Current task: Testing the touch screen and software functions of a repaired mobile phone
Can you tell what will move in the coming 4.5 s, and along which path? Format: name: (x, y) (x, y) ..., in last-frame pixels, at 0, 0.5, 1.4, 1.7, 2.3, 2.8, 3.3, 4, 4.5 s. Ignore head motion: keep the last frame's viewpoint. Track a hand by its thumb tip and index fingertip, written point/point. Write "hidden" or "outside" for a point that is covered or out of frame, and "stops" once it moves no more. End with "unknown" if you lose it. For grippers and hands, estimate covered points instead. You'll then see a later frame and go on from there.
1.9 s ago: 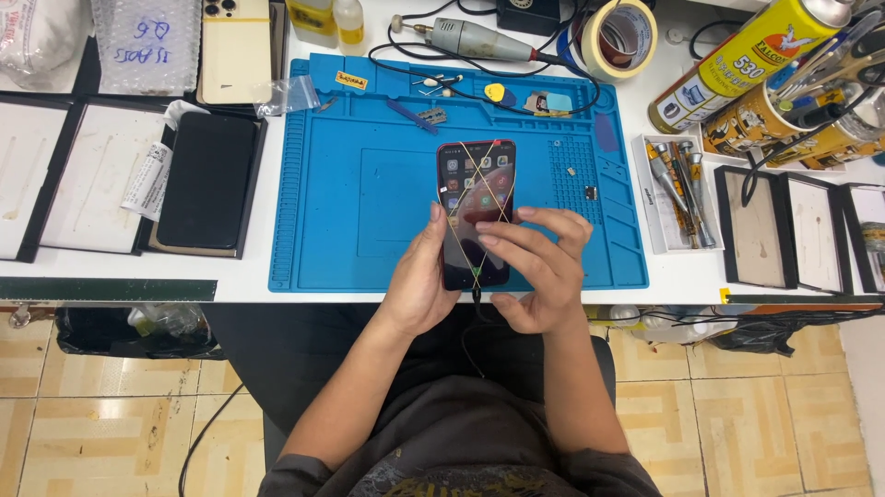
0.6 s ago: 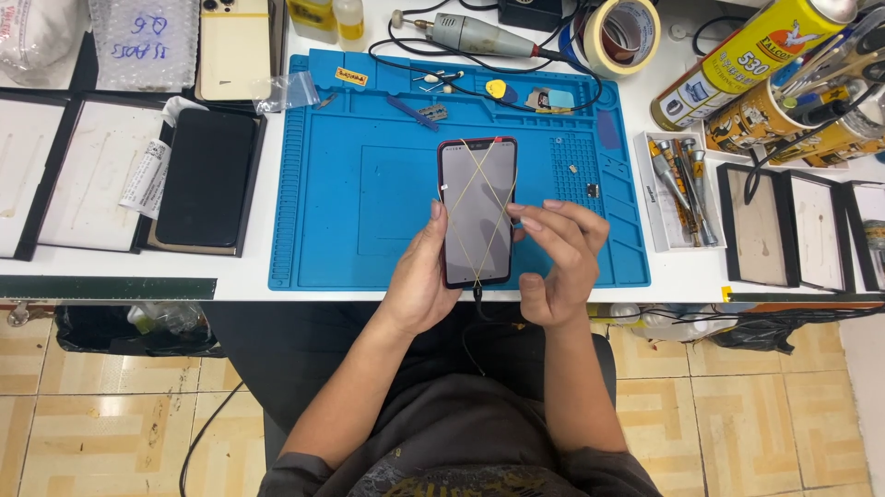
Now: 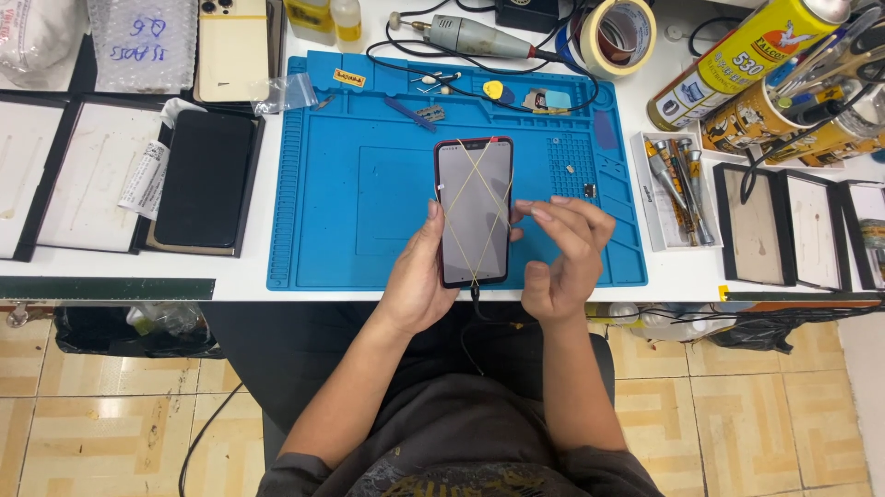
red-edged smartphone wrapped with a rubber band: (474, 213) (435, 162) (403, 199) (411, 202) (412, 199) (415, 197) (429, 197) (414, 197) (415, 200)
left hand: (431, 208)/(485, 203) (382, 138)/(469, 138) (348, 187)/(425, 171) (358, 188)/(425, 173) (359, 182)/(417, 166) (365, 185)/(438, 173) (388, 175)/(439, 158) (362, 184)/(431, 164) (364, 185)/(428, 161)
right hand: (535, 262)/(532, 209) (593, 238)/(582, 197) (489, 233)/(481, 211) (473, 261)/(467, 222) (401, 264)/(407, 189) (502, 235)/(495, 195) (481, 243)/(474, 238) (451, 268)/(446, 266) (469, 261)/(453, 270)

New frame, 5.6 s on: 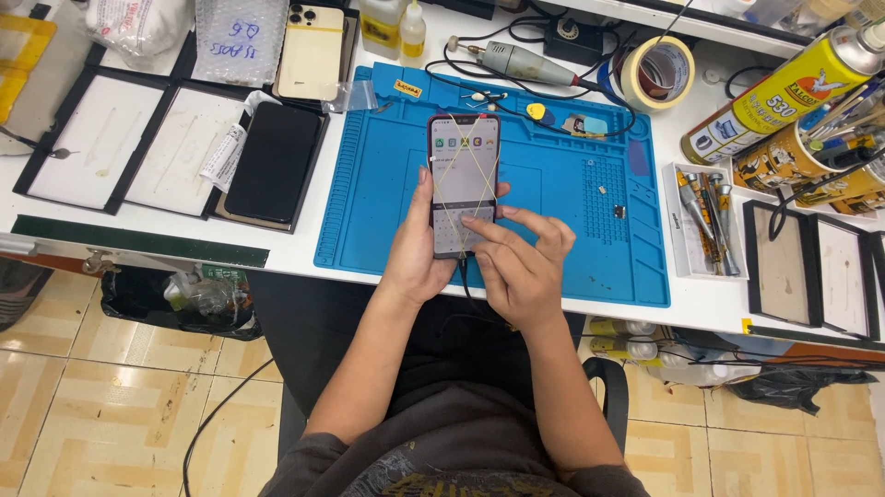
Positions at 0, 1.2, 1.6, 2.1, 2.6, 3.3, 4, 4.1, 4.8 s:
left hand: (419, 167)/(482, 161) (418, 170)/(481, 164) (419, 169)/(481, 163) (416, 169)/(478, 162) (421, 167)/(463, 158) (421, 169)/(484, 163) (417, 167)/(467, 159) (417, 166)/(470, 162) (431, 164)/(485, 161)
right hand: (479, 248)/(476, 254) (498, 250)/(486, 255) (491, 246)/(481, 253) (487, 264)/(479, 246) (433, 226)/(448, 215) (532, 222)/(525, 219) (442, 226)/(461, 210) (471, 217)/(487, 204) (528, 206)/(526, 217)

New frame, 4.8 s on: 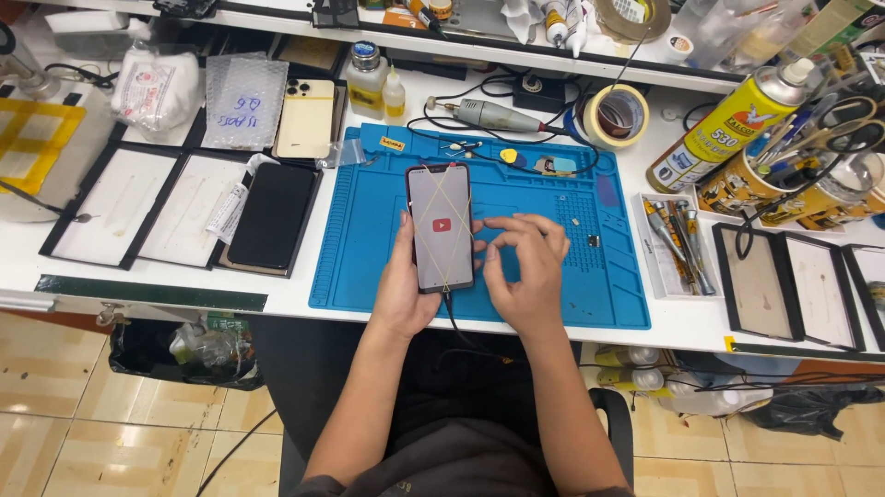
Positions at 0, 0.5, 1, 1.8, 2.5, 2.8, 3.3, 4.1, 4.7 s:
right hand: (493, 241)/(492, 251) (493, 246)/(492, 256) (491, 245)/(489, 255) (485, 246)/(486, 253) (479, 254)/(477, 260) (478, 253)/(476, 260) (478, 253)/(477, 260) (466, 275)/(465, 274) (463, 283)/(459, 277)

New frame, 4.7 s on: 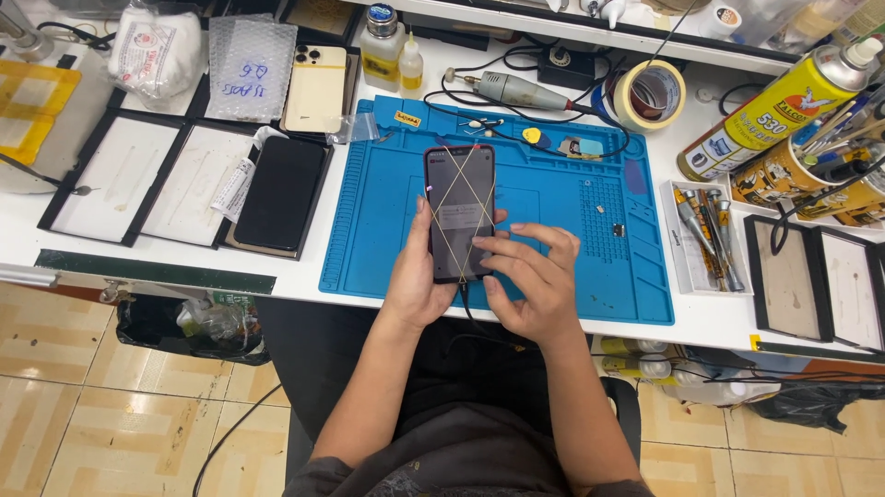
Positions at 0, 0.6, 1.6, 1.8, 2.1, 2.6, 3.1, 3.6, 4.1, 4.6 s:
right hand: (486, 275)/(481, 268) (488, 274)/(484, 266) (485, 272)/(482, 265) (490, 273)/(483, 264) (493, 269)/(485, 264) (505, 222)/(501, 217) (468, 202)/(474, 201) (521, 204)/(511, 210) (501, 253)/(497, 253) (469, 275)/(472, 263)

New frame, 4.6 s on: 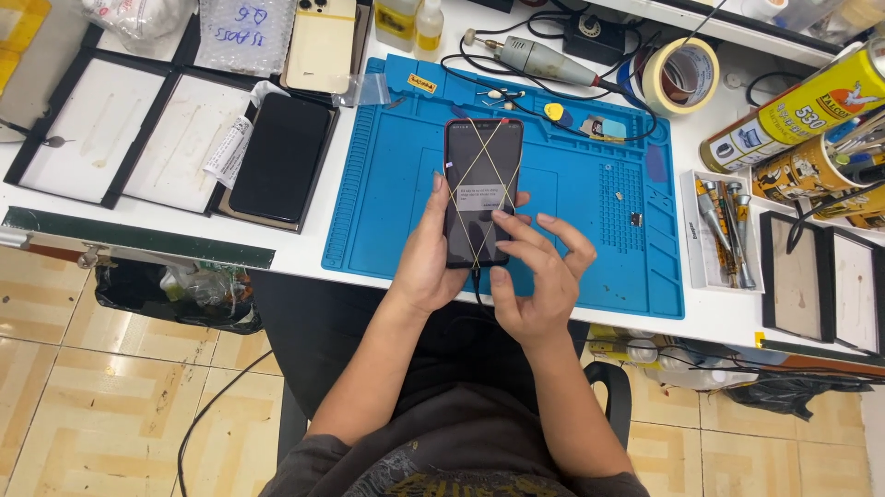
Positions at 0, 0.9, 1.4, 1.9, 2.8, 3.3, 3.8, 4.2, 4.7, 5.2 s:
left hand: (433, 174)/(503, 174) (432, 174)/(506, 177) (430, 175)/(502, 176) (434, 174)/(501, 173) (431, 172)/(502, 173) (434, 172)/(501, 171) (431, 172)/(503, 174) (433, 168)/(503, 173) (432, 175)/(498, 168) (434, 180)/(485, 175)
right hand: (497, 264)/(498, 251) (480, 277)/(481, 261) (497, 271)/(491, 257) (477, 277)/(478, 258) (484, 287)/(482, 255) (492, 280)/(486, 254) (481, 283)/(477, 256) (465, 283)/(465, 255) (523, 268)/(509, 248) (524, 237)/(539, 208)

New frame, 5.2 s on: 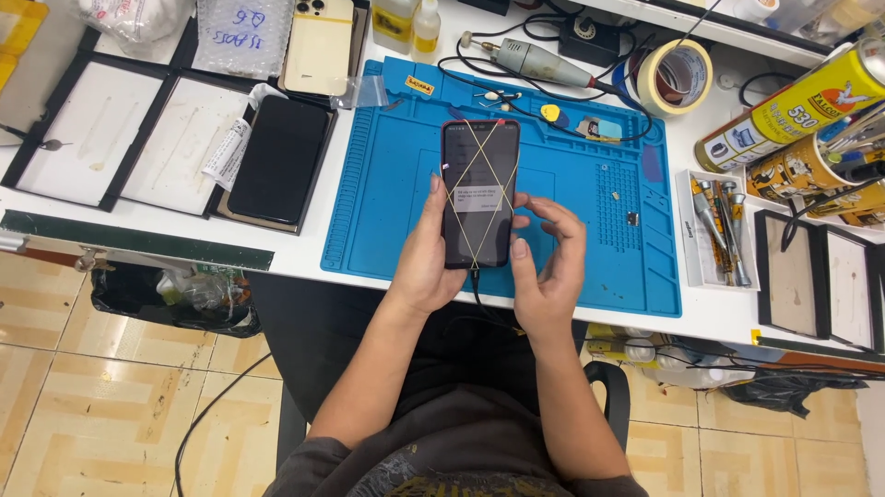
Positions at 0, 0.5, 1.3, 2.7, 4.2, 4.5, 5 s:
right hand: (524, 236)/(538, 208) (497, 239)/(537, 189) (498, 236)/(542, 186) (493, 237)/(518, 179) (534, 280)/(503, 248) (533, 274)/(500, 251) (540, 271)/(501, 255)

